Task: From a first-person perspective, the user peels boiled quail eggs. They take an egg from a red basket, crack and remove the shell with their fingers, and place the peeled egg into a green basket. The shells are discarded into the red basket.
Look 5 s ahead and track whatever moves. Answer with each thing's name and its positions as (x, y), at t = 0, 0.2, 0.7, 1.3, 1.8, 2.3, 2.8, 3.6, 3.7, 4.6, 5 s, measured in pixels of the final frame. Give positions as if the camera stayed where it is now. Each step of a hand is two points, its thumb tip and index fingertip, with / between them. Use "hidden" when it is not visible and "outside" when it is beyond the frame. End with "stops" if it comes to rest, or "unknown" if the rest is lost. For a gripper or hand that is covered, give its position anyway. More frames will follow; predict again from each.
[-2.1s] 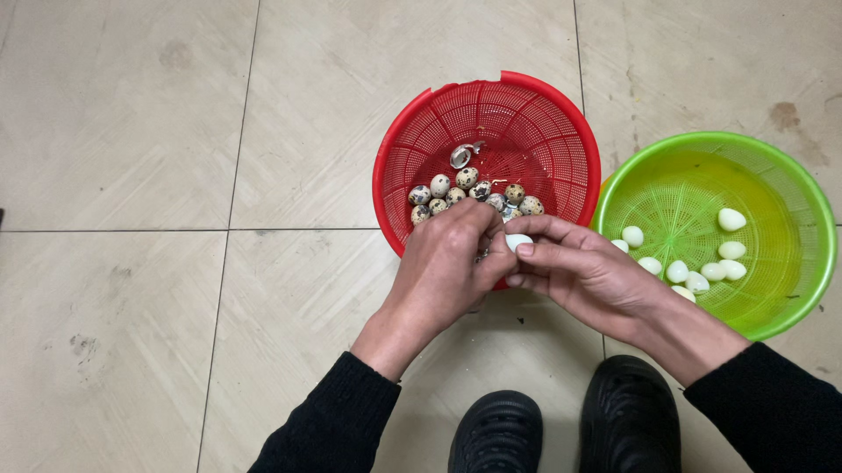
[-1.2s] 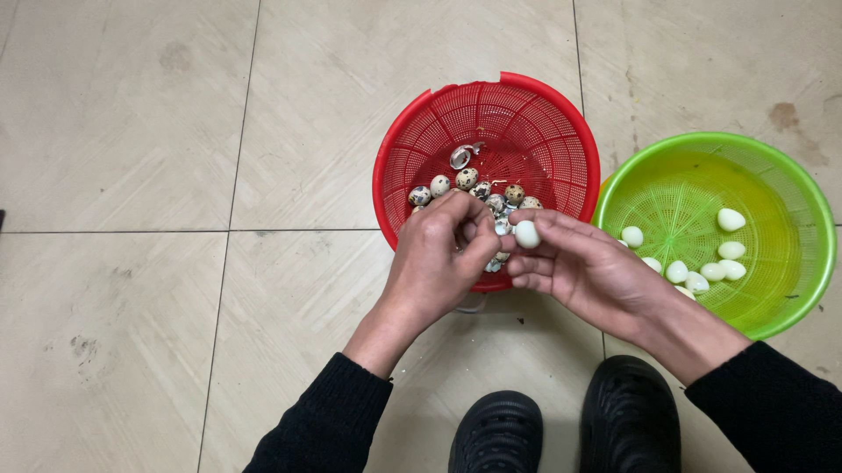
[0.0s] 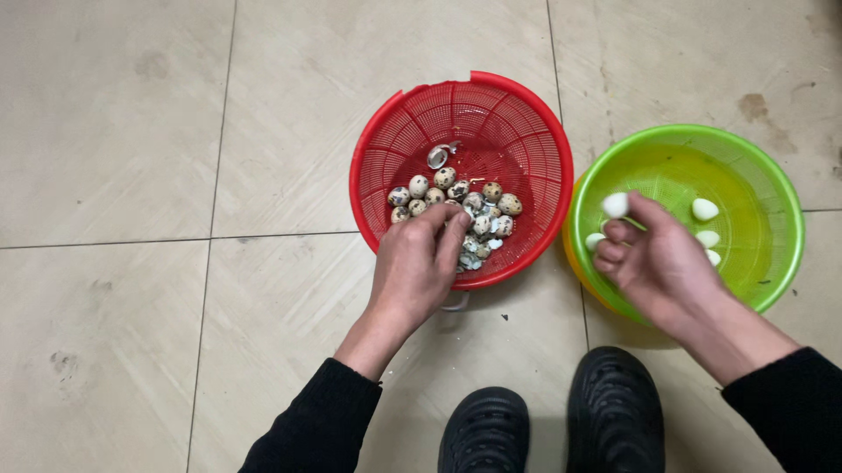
peeled white quail egg: (616, 205) (644, 231) (615, 243) stops
speckled quail egg: (418, 185) (418, 185) (418, 185) (418, 185) (418, 185) (418, 185) (420, 217) hidden hidden (386, 320) (382, 317)
left hand: (467, 218)/(469, 224) (466, 220)/(472, 221) (423, 197)/(422, 221) (434, 261)/(442, 265) (423, 238)/(428, 238) (430, 244)/(436, 227) (433, 234)/(432, 197) (410, 325)/(403, 288) (410, 325)/(403, 293) (390, 331)/(386, 309) (392, 328)/(380, 301)
right hand: (624, 194)/(619, 209) (653, 227)/(652, 237) (668, 203)/(666, 201) (502, 252)/(494, 247) (525, 240)/(505, 228) (512, 244)/(500, 229) (489, 244)/(481, 222) (455, 312)/(445, 305) (456, 310)/(445, 304) (482, 269)/(466, 264) (482, 268)/(466, 265)

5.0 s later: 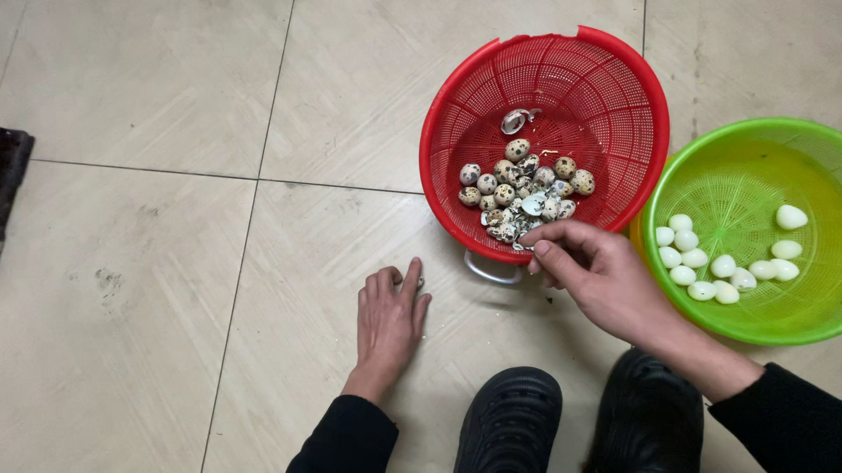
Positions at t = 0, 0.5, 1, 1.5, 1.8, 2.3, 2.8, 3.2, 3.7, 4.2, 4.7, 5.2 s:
speckled quail egg: (418, 282) (417, 282) (423, 280) (424, 284) (421, 270) (423, 281) (423, 284) (422, 284) (420, 278) (422, 293) (484, 225) (559, 218)
left hand: (427, 296)/(418, 267) (422, 295)/(419, 271) (426, 287)/(425, 268) (425, 295)/(423, 280) (425, 279)/(424, 258) (430, 289)/(430, 274) (430, 293)/(422, 280) (423, 295)/(421, 271) (422, 290)/(423, 270) (431, 301)/(425, 287) (491, 238)/(490, 203) (546, 220)/(550, 213)
right hand: (541, 246)/(523, 241) (541, 246)/(523, 243) (543, 246)/(524, 241) (544, 246)/(526, 242) (545, 245)/(528, 242) (548, 246)/(529, 242) (548, 248)/(530, 241) (548, 250)/(529, 244) (547, 249)/(528, 245) (545, 250)/(527, 243) (545, 237)/(519, 227) (573, 223)/(550, 202)

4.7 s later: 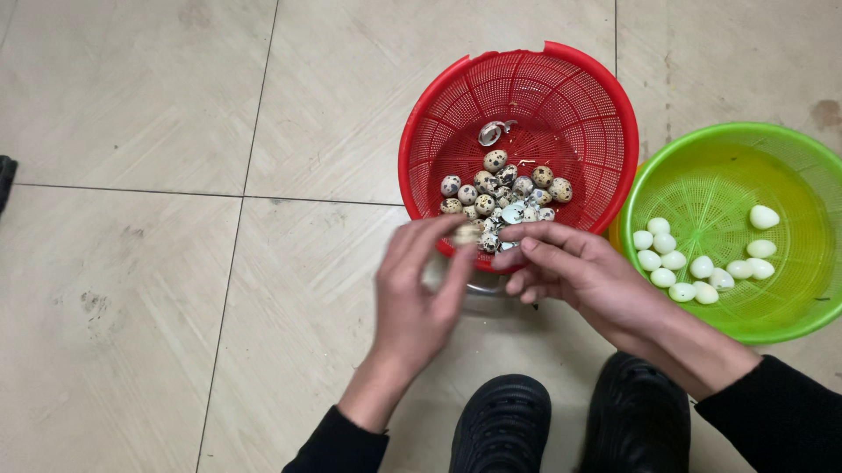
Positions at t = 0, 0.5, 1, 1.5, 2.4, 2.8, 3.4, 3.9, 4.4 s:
speckled quail egg: (464, 235) (538, 225) (554, 213) (553, 218) (551, 217) (550, 219) stops
left hand: (472, 249)/(468, 214) (524, 229)/(528, 222) (540, 218)/(530, 210) (541, 219)/(533, 216) (542, 215)/(536, 215) (536, 221)/(528, 220) (533, 220)/(521, 222) (523, 204)/(516, 211) (541, 225)/(534, 222)
right hand: (525, 244)/(501, 235) (552, 230)/(530, 209) (562, 217)/(547, 198) (560, 221)/(544, 198) (561, 217)/(544, 197) (558, 217)/(543, 199) (553, 222)/(538, 204) (560, 232)/(539, 206) (557, 221)/(549, 204)

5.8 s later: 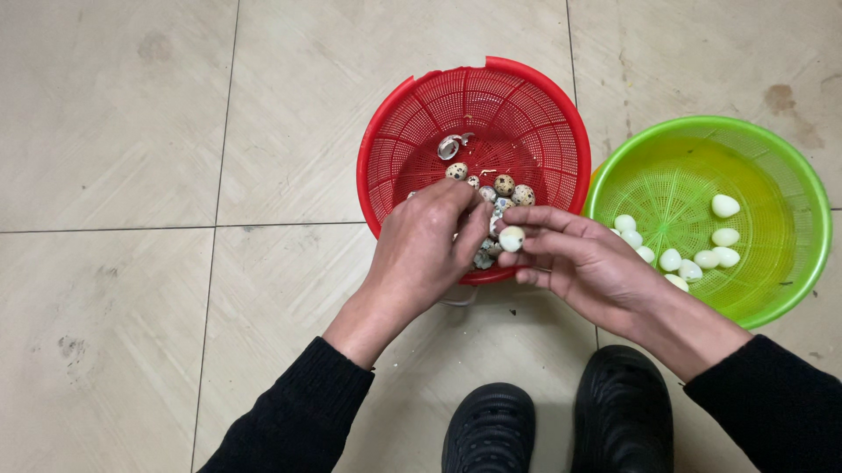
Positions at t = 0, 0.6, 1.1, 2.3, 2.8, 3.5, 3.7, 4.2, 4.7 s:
left hand: (484, 214)/(476, 222) (504, 238)/(499, 237) (499, 245)/(490, 238) (506, 237)/(503, 237) (507, 234)/(500, 241) (508, 228)/(499, 232) (506, 227)/(498, 229) (484, 214)/(480, 215) (501, 211)/(498, 210)
right hand: (525, 245)/(501, 219) (524, 237)/(514, 205) (521, 241)/(510, 211) (532, 240)/(521, 206) (524, 238)/(518, 210) (524, 224)/(509, 212) (526, 231)/(513, 214) (530, 228)/(516, 205) (525, 229)/(509, 212)

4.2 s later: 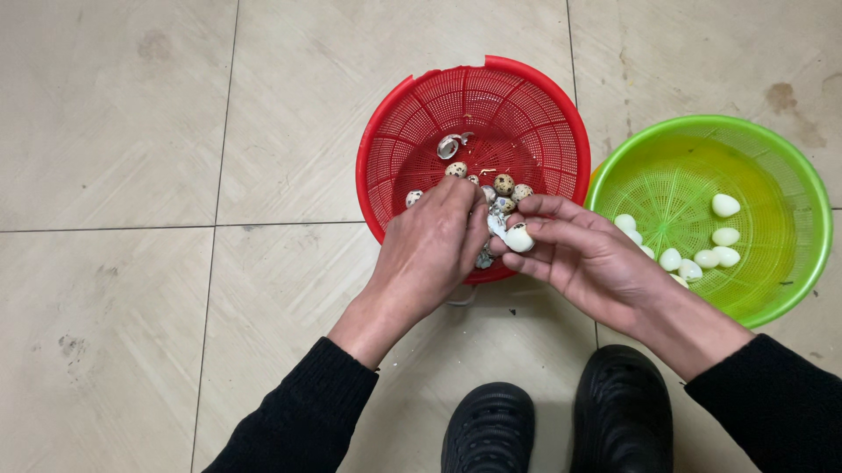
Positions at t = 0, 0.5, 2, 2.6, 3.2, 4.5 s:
left hand: (483, 214)/(479, 215) (500, 210)/(497, 209) (516, 240)/(509, 231) (498, 242)/(489, 238) (491, 228)/(479, 226) (467, 211)/(457, 212)
right hand: (530, 227)/(516, 204) (525, 229)/(509, 212) (535, 229)/(508, 214) (530, 235)/(505, 225) (529, 215)/(503, 227) (529, 217)/(501, 246)

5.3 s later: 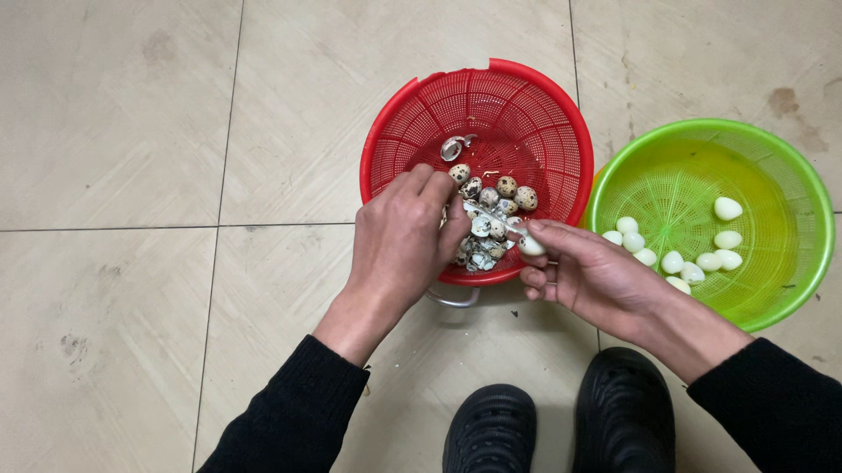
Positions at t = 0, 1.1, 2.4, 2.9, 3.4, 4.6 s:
left hand: (454, 203)/(451, 202) (488, 223)/(488, 222) (502, 239)/(497, 240) (499, 239)/(492, 245) (499, 238)/(493, 243) (470, 221)/(464, 219)
right hand: (529, 223)/(514, 238) (541, 216)/(511, 216) (532, 229)/(516, 220) (527, 235)/(513, 223) (525, 236)/(506, 227) (524, 264)/(500, 233)

